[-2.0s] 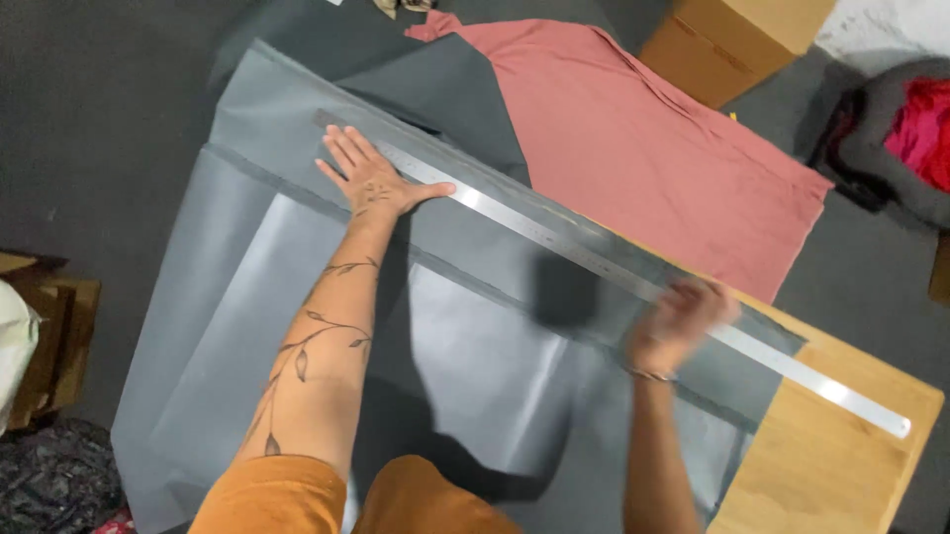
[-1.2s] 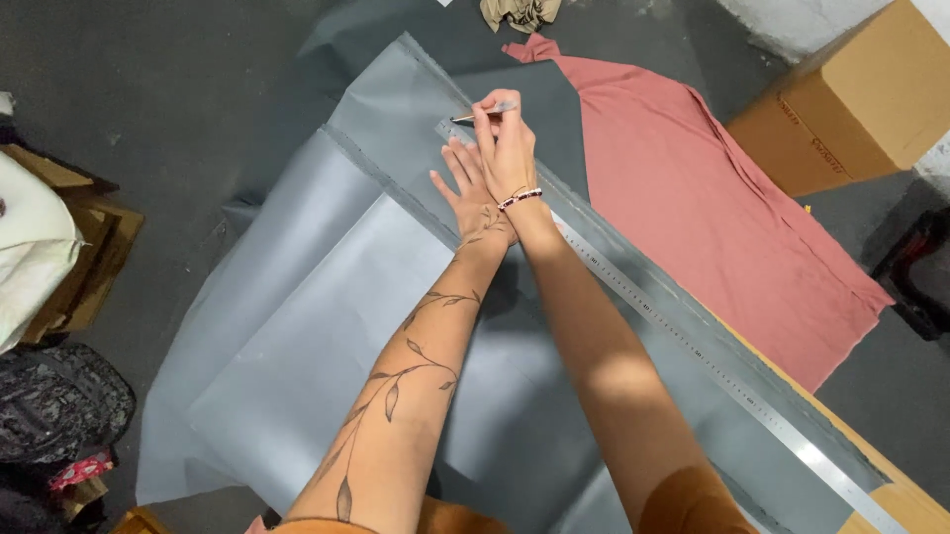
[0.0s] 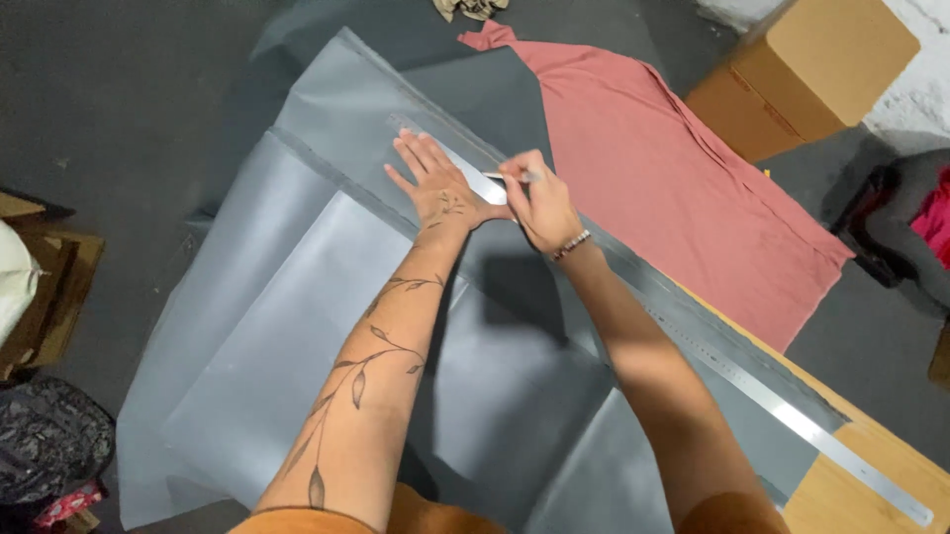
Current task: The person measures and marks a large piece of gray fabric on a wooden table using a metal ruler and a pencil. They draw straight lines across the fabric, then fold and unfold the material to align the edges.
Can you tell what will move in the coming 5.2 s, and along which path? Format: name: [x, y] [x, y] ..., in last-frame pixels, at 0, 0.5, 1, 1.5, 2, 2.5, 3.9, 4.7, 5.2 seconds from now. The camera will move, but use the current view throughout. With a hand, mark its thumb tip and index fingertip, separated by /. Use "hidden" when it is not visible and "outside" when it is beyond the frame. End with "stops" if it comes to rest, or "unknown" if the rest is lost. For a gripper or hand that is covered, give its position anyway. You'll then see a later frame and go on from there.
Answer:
long metal ruler: [626, 298] [620, 294] [606, 293] [595, 291] [590, 293] [593, 290] [599, 298] stops
pencil: [511, 177] [681, 299] [787, 382] [775, 427] [766, 422] [769, 422] [807, 380] [883, 450] [909, 531]
left hand: [494, 201]/[423, 136] [530, 221]/[430, 140] [539, 222]/[437, 140] [535, 220]/[437, 138] [550, 236]/[518, 162] [747, 456]/[779, 414] [739, 474]/[772, 411] [741, 468]/[782, 406] [746, 475]/[777, 411]
right hand: [507, 177]/[511, 171] [666, 298]/[673, 293] [770, 378]/[780, 374] [787, 446]/[781, 407] [779, 453]/[778, 412] [776, 452]/[776, 411] [781, 368]/[788, 372] [868, 436]/[875, 446] [909, 513]/[910, 507]

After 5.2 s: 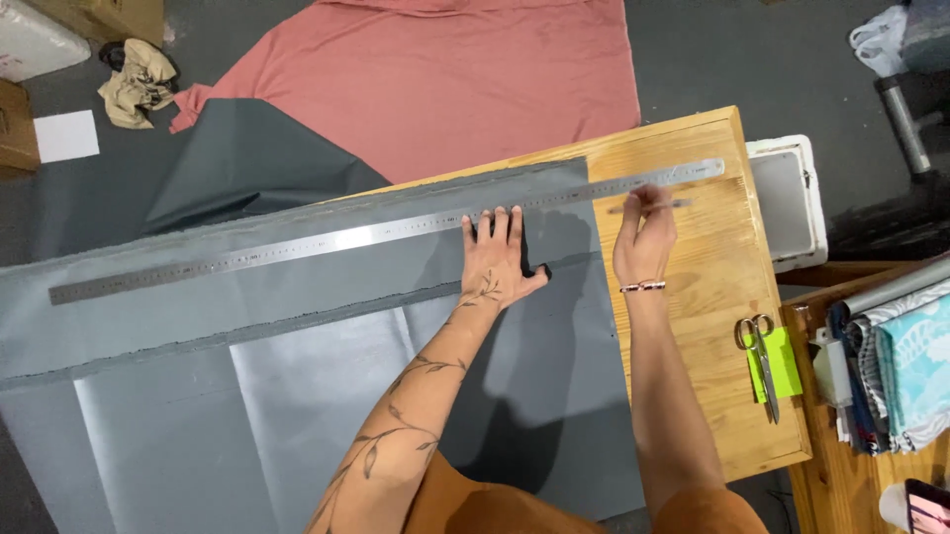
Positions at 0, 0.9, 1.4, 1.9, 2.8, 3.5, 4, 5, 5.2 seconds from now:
large gray fabric: [304, 371] [304, 371] [304, 371] [304, 371] [304, 371] [304, 371] [304, 371] [312, 401] [321, 413]
long metal ruler: [401, 230] [443, 326] [623, 356] [728, 429] [751, 384] stops
pencil: [650, 206] [637, 299] [732, 460] [730, 494] [737, 420] [743, 442] stops
metal scissors: [760, 360] [760, 360] [760, 360] [760, 360] [760, 360] [745, 348] [766, 360] [674, 394] [668, 400]
left hand: [537, 274]/[515, 210] [469, 454]/[455, 417] [469, 458]/[440, 418] [456, 487]/[437, 444] [489, 529]/[462, 487] [595, 501]/[573, 471] [524, 502]/[489, 480] outside outside
right hand: [636, 196]/[635, 191] [620, 277]/[634, 301] [710, 429]/[710, 426] [720, 460]/[719, 465] [714, 404]/[726, 397] [738, 357]/[764, 326] [733, 367]/[727, 368] [712, 385]/[709, 351] [706, 391]/[694, 364]

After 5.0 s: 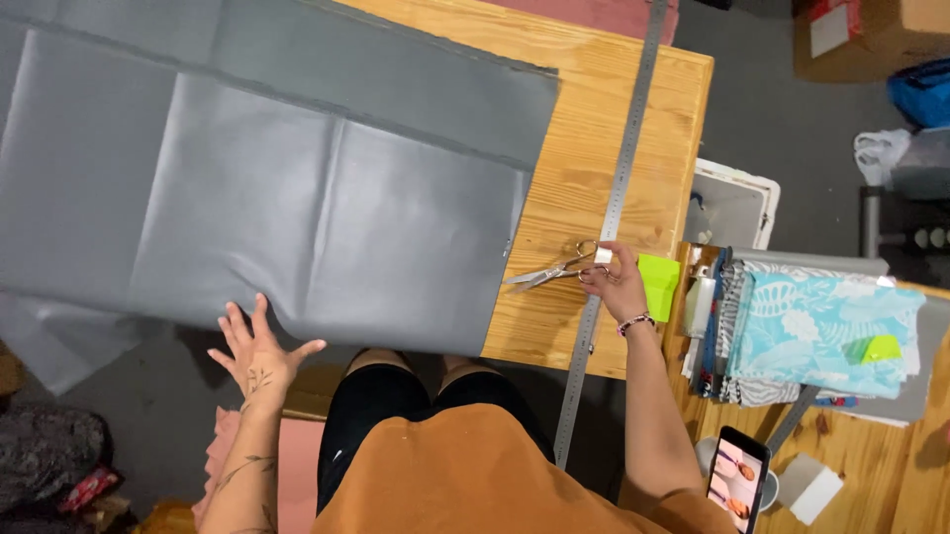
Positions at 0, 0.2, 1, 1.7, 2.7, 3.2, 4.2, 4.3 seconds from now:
large gray fabric: [245, 171] [248, 188] [248, 183] [240, 170] [225, 161] [217, 149] [199, 124] [208, 122]
metal scissors: [558, 268] [551, 275] [541, 277] [631, 249] hidden hidden hidden hidden
left hand: [322, 342]/[260, 294] [316, 342]/[257, 300] [303, 330]/[258, 307] [299, 325]/[260, 306] outside outside outside outside
right hand: [592, 272]/[602, 244] [585, 279]/[586, 253] [573, 274]/[553, 241] [647, 274]/[661, 278] outside outside outside outside

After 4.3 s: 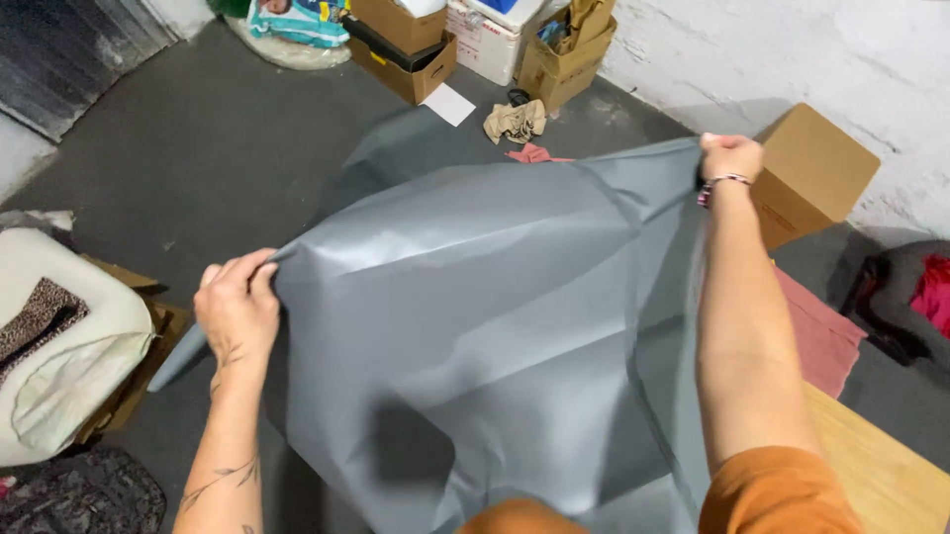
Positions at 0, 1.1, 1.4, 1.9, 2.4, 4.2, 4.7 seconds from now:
large gray fabric: [482, 334] [698, 420] [692, 420] [697, 384] [680, 314] [913, 359] [684, 356]
left hand: [273, 265]/[274, 256] [624, 360]/[632, 356] [598, 348]/[604, 345] [658, 320]/[629, 331] [639, 214]/[598, 196] unknown
right hand: [701, 137]/[710, 141] outside outside [829, 335]/[837, 353] [839, 297]/[843, 299] outside [917, 332]/[911, 329]

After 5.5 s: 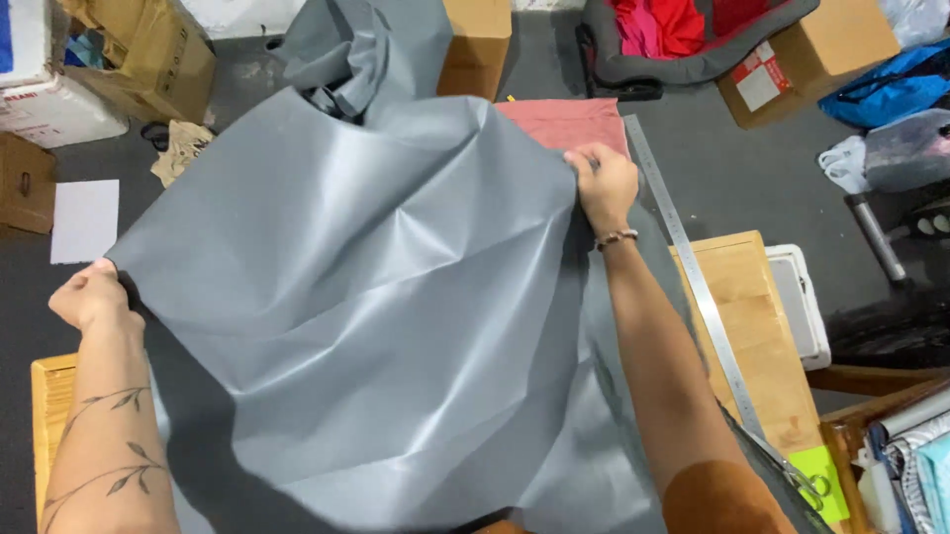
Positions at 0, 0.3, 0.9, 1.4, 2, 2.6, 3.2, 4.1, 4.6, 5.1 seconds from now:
large gray fabric: [393, 304] [383, 327] [393, 360] [394, 368] [401, 365] [408, 366] [403, 359] [408, 323] [376, 304] [368, 343]
left hand: [105, 267]/[107, 267] [137, 279]/[106, 298] [195, 300]/[164, 322] [218, 299]/[183, 315] [133, 262]/[119, 272] [221, 316]/[184, 309] [264, 274]/[232, 256] [278, 168]/[277, 178] [151, 159]/[113, 130] [106, 476]/[90, 491]
right hand: [568, 153]/[571, 157] [543, 174]/[559, 179] [526, 191]/[534, 186] [527, 230]/[538, 215] [518, 202]/[523, 190] [522, 230]/[550, 220] [521, 214]/[531, 216] [514, 205]/[526, 208] [484, 177]/[501, 188] [657, 284]/[657, 280]

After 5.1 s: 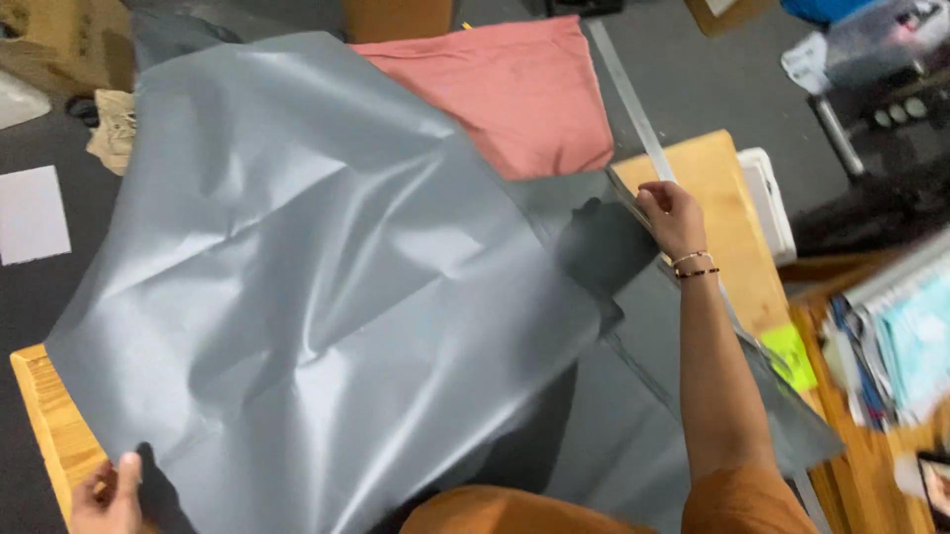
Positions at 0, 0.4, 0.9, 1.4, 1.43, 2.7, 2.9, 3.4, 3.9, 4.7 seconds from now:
large gray fabric: [364, 289] [374, 323] [406, 376] [395, 396] [392, 396] [391, 370] [404, 372] [420, 382] [434, 403] [450, 434]
left hand: [127, 450]/[114, 467] [173, 508]/[160, 516] [119, 465]/[101, 478] [110, 455]/[100, 478] [111, 457]/[103, 475] [113, 354]/[87, 364] [102, 391]/[69, 408] [248, 337]/[170, 334] [322, 350]/[229, 333] [521, 466]/[481, 421]
right hand: [640, 194]/[639, 191] [670, 295]/[681, 277] [725, 363]/[734, 362] [717, 459]/[739, 446] [714, 462]/[741, 457] [622, 213]/[639, 205] [629, 221]/[662, 222] [634, 209]/[648, 212] [636, 219]/[650, 200] [634, 410]/[632, 386]

